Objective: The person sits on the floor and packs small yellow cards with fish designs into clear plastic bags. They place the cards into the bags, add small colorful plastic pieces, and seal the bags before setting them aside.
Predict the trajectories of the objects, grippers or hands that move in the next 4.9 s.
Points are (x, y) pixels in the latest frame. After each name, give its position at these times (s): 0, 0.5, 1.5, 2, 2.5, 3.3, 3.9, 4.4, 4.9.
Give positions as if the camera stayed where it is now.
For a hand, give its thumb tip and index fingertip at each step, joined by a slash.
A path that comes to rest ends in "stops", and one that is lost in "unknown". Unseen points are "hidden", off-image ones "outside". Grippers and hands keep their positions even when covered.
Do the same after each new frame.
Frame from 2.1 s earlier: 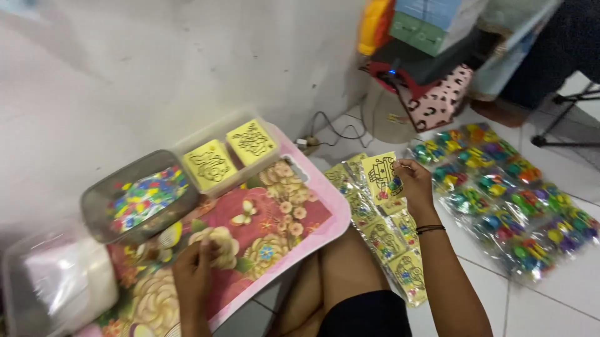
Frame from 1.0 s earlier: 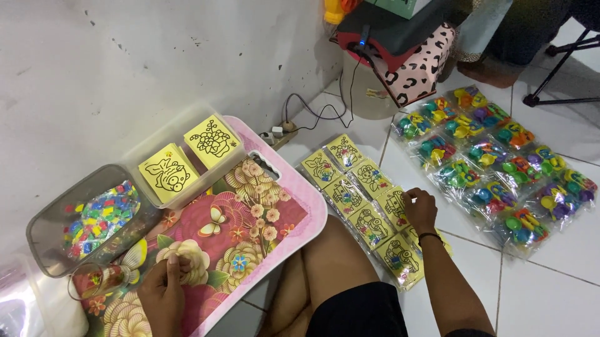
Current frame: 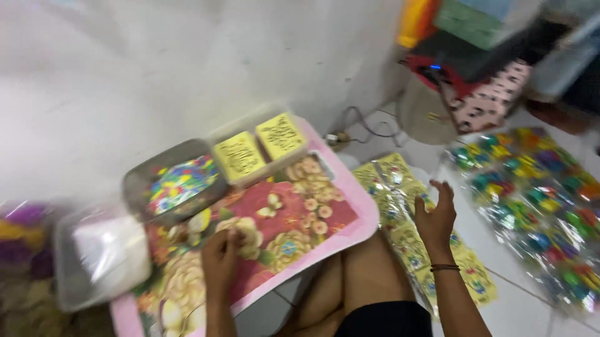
clear plastic bag: hidden hidden hidden hidden hidden (104, 215) (234, 198) (244, 209) (263, 198)
left hand: (234, 232)/(242, 239) (222, 234)/(229, 246) (120, 231)/(126, 225) (137, 237)/(135, 215) (138, 226)/(136, 205) (104, 225)/(113, 224) (216, 213)/(218, 209) (232, 219)/(232, 216) (215, 227)/(214, 228)
right hand: (418, 202)/(430, 184) (229, 222)/(225, 217) (241, 207)/(243, 207) (244, 205)/(247, 206) (241, 206)/(244, 207) (239, 203)/(244, 205) (251, 180)/(246, 192) (242, 202)/(237, 193) (265, 176)/(259, 174)

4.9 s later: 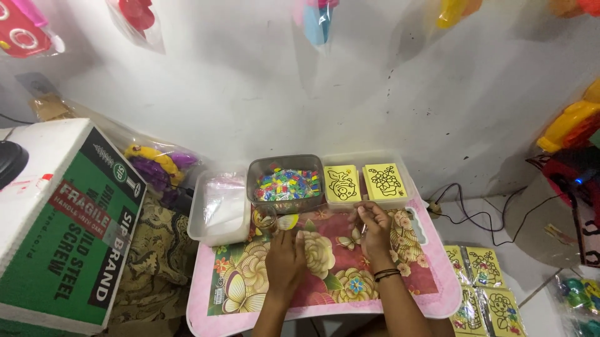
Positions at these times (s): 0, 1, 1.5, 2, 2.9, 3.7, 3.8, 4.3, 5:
clear plastic bag: (351, 229) (334, 226) (330, 227) (330, 225) (336, 223) (331, 212) (332, 212) (328, 213) (332, 218)
yellow fish card: (341, 183) (341, 183) (341, 183) (341, 183) (341, 183) (341, 183) (343, 178) (355, 166) (368, 217)
left hand: (301, 238)/(298, 238) (310, 224)/(312, 235) (307, 223)/(312, 232) (314, 228)/(315, 231) (309, 226)/(314, 231) stops
right hand: (360, 210)/(355, 206) (362, 208)/(359, 210) (345, 217)/(338, 228) (358, 220)/(347, 236) (382, 206)/(370, 227) (364, 188)/(364, 192) (361, 178)/(366, 190) (367, 175)/(374, 167) (376, 220)/(394, 207)

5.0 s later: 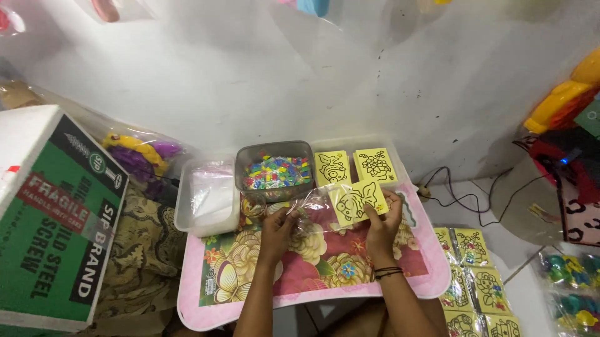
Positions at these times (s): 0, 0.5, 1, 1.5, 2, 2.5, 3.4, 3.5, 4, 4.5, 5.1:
clear plastic bag: (322, 206) (317, 208) (319, 207) (331, 212) (332, 213) (331, 215) (324, 218) (324, 219) (322, 220) (322, 223) (327, 225)
yellow fish card: (358, 203) (370, 196) (369, 199) (350, 208) (343, 208) (332, 213) (313, 221) (312, 222) (309, 223) (309, 226) (316, 227)
left hand: (296, 213)/(302, 220) (300, 215)/(303, 222) (297, 214)/(301, 219) (308, 222)/(310, 219) (310, 222)/(311, 215) (312, 229)/(310, 218) (307, 227)/(303, 207) (307, 226)/(303, 207) (308, 227)/(304, 208) (305, 227)/(303, 210) (302, 222)/(307, 217)
right hand: (366, 206)/(383, 192) (379, 203)/(401, 200) (379, 205)/(401, 196) (370, 203)/(378, 193) (360, 204)/(369, 191) (362, 204)/(361, 198) (347, 216)/(338, 210) (346, 216)/(337, 212) (364, 209)/(343, 207) (351, 215)/(342, 208) (340, 221)/(341, 222)

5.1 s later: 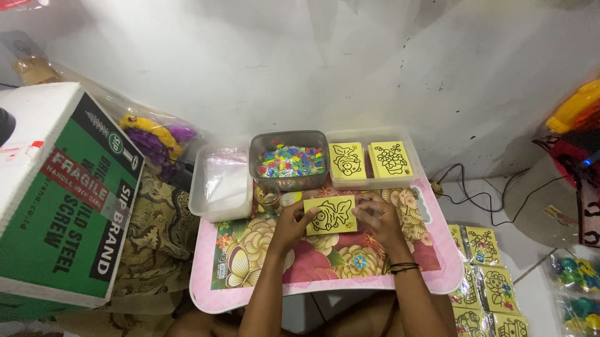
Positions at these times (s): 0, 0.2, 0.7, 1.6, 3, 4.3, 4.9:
clear plastic bag: (339, 214) (340, 214) (341, 212) (342, 210) (340, 208) (332, 207) (327, 210)
right hand: (353, 211)/(354, 213) (355, 210)/(355, 212) (355, 208)/(356, 211) (354, 207)/(353, 207) (383, 198)/(380, 204) (279, 167)/(283, 167) (271, 174)/(288, 178)

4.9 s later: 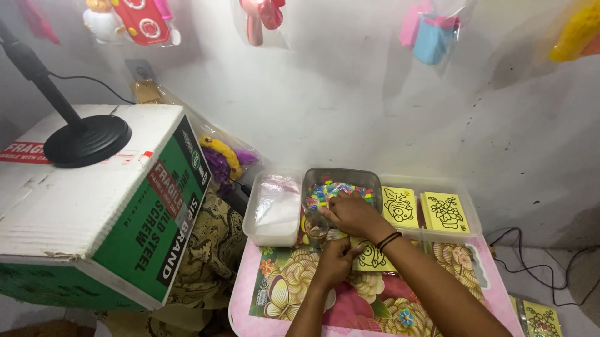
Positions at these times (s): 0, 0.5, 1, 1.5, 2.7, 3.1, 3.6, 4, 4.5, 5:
clear plastic bag: (373, 256) (374, 254) (371, 254) (367, 254) (385, 252) (385, 253) (389, 258) (393, 268) (396, 278) (395, 278)
yellow fish card: (373, 256) (373, 254) (370, 254) (366, 254) (373, 251) (374, 253) (378, 258) (384, 267) (387, 277) (386, 278)
small bunch of colorful plastic pieces: hidden hidden (334, 193) (350, 194) (420, 261) (412, 253) (397, 252) (388, 259) (385, 264) (380, 263)
left hand: (361, 248)/(360, 257) (360, 247)/(363, 251) (360, 247)/(360, 254) (358, 247)/(359, 254) (359, 247)/(361, 249) (360, 247)/(363, 249) (363, 251)/(363, 258) (370, 261)/(370, 266) (377, 273)/(368, 277) (374, 272)/(370, 272)
right hand: (322, 210)/(336, 216) (332, 195)/(333, 212) (335, 205)/(330, 190) (342, 196)/(342, 195) (427, 250)/(430, 235) (428, 253)/(430, 240) (409, 257)/(417, 244) (403, 261)/(405, 255) (396, 271)/(408, 275) (394, 271)/(396, 266)

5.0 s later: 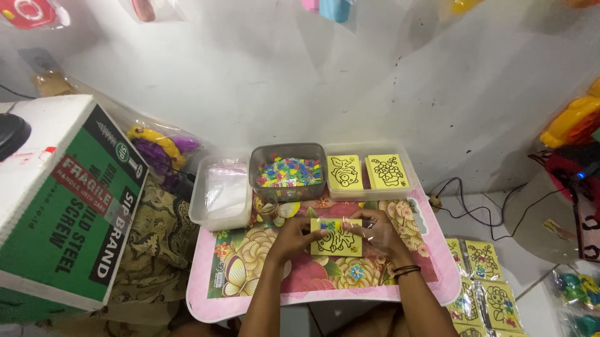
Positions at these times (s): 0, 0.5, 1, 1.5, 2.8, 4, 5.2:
small bunch of colorful plastic pieces: (329, 226) (328, 224) (327, 223) (326, 223) (320, 220) stops
left hand: (325, 234)/(322, 236) (322, 231)/(320, 238) (319, 229)/(319, 236) (321, 232)/(319, 238) (316, 226)/(318, 229) (313, 225)/(316, 228) (312, 219)/(314, 228)
right hand: (341, 230)/(344, 226) (341, 227)/(348, 225) (341, 227)/(343, 223) (338, 228)/(343, 222) (347, 222)/(350, 224) (353, 214)/(351, 215) (353, 218)/(352, 217)

